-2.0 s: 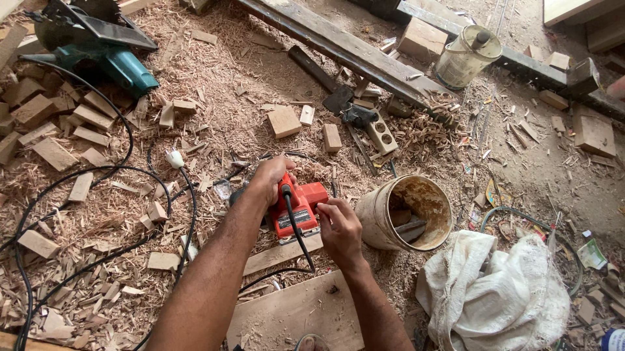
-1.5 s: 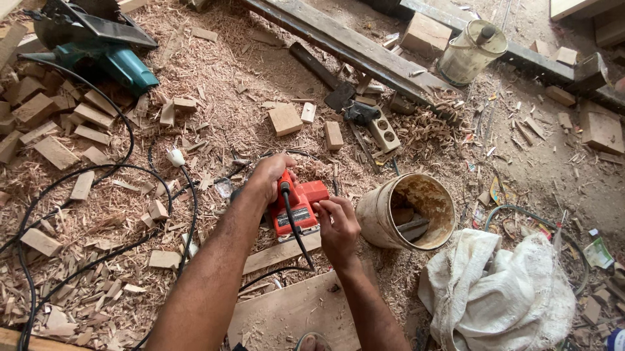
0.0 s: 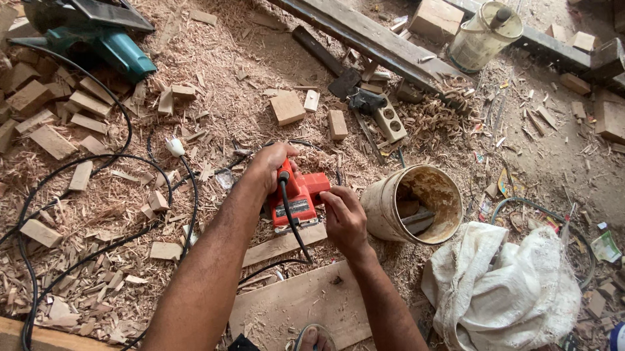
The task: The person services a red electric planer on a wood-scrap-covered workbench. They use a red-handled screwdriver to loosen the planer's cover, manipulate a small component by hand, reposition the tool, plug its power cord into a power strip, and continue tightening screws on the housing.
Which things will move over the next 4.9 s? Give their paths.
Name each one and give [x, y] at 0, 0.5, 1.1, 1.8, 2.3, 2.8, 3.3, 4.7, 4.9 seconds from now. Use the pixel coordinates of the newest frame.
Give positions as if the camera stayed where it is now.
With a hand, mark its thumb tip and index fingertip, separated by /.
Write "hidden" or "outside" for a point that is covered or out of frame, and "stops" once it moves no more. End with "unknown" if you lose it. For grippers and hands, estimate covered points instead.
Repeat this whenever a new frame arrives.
red electric planer: [294, 196] [295, 195] [302, 191] [300, 194] [302, 199] [305, 200] [308, 198] [302, 193] [302, 194]
red-handled screwdriver: hidden [372, 291] [374, 290] [357, 245] [355, 243] [353, 241] [349, 233] [359, 222] [358, 219]
right hand: [326, 201]/[324, 193] [320, 201]/[324, 199] [379, 302]/[380, 289] [359, 259]/[365, 242] [357, 259]/[362, 243] [359, 264]/[368, 245] [352, 249]/[369, 229] [361, 230]/[374, 217] [365, 229]/[373, 214]

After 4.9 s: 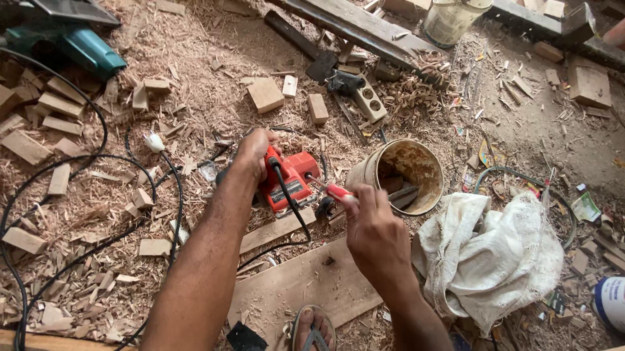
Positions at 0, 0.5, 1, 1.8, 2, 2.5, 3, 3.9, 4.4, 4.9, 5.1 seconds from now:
red electric planer: [287, 179] [287, 180] [288, 178] [288, 180] [288, 179] [286, 179] [285, 180] [285, 182] [276, 185] [281, 178] [284, 179]
red-handled screwdriver: [336, 191] [337, 193] [336, 194] [336, 195] [337, 194] [338, 195] [337, 196] [334, 197] [371, 229] [337, 207] [333, 206]
right hand: [348, 204]/[354, 189] [342, 205]/[355, 189] [343, 206]/[353, 191] [343, 205]/[357, 190] [344, 207]/[356, 191] [345, 211]/[358, 193] [340, 214]/[352, 193] [339, 215]/[348, 200] [375, 247]/[388, 231] [341, 229]/[355, 212] [338, 228]/[350, 210]

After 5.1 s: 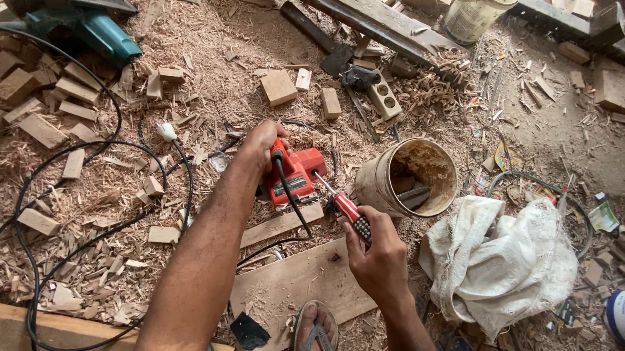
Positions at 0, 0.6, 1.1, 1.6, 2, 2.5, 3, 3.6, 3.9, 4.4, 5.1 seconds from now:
red electric planer: [293, 174] [296, 179] [281, 210] [277, 204] [287, 203] [288, 204] [287, 206] [296, 203] [300, 193] [287, 193] [297, 199]
red-handled screwdriver: [344, 204] [346, 208] [374, 278] [372, 276] [370, 273] [370, 273] [370, 273] hidden hidden hidden hidden
white plug with black cord: [167, 131] [167, 131] [167, 131] [167, 131] [167, 131] [167, 131] [167, 129] outside outside outside outside
left hand: [280, 132]/[285, 135] [284, 137]/[289, 141] [293, 216]/[289, 202] [278, 223]/[268, 200] [298, 207]/[278, 192] [137, 212]/[145, 209] [181, 136]/[167, 137] outside outside outside outside
right hand: [347, 226]/[360, 208] [350, 226]/[362, 210] [374, 296]/[382, 292] [349, 239]/[350, 237] [322, 226]/[321, 225] [272, 201]/[277, 203] [275, 209]/[283, 209] [291, 200]/[298, 200] [279, 216]/[287, 215] [203, 329]/[192, 343] [205, 334]/[195, 345]

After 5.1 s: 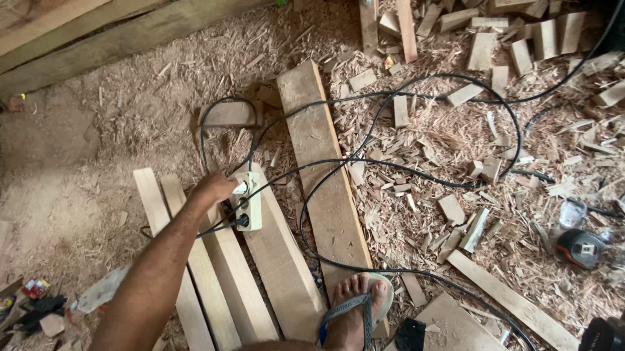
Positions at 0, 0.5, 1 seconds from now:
red electric planer: [603, 336] [618, 346] outside
left hand: [242, 178]/[227, 191] [242, 180]/[234, 188] [248, 181]/[243, 186]
right hand: [376, 286]/[358, 277] [370, 285]/[357, 279] [525, 332]/[523, 328]

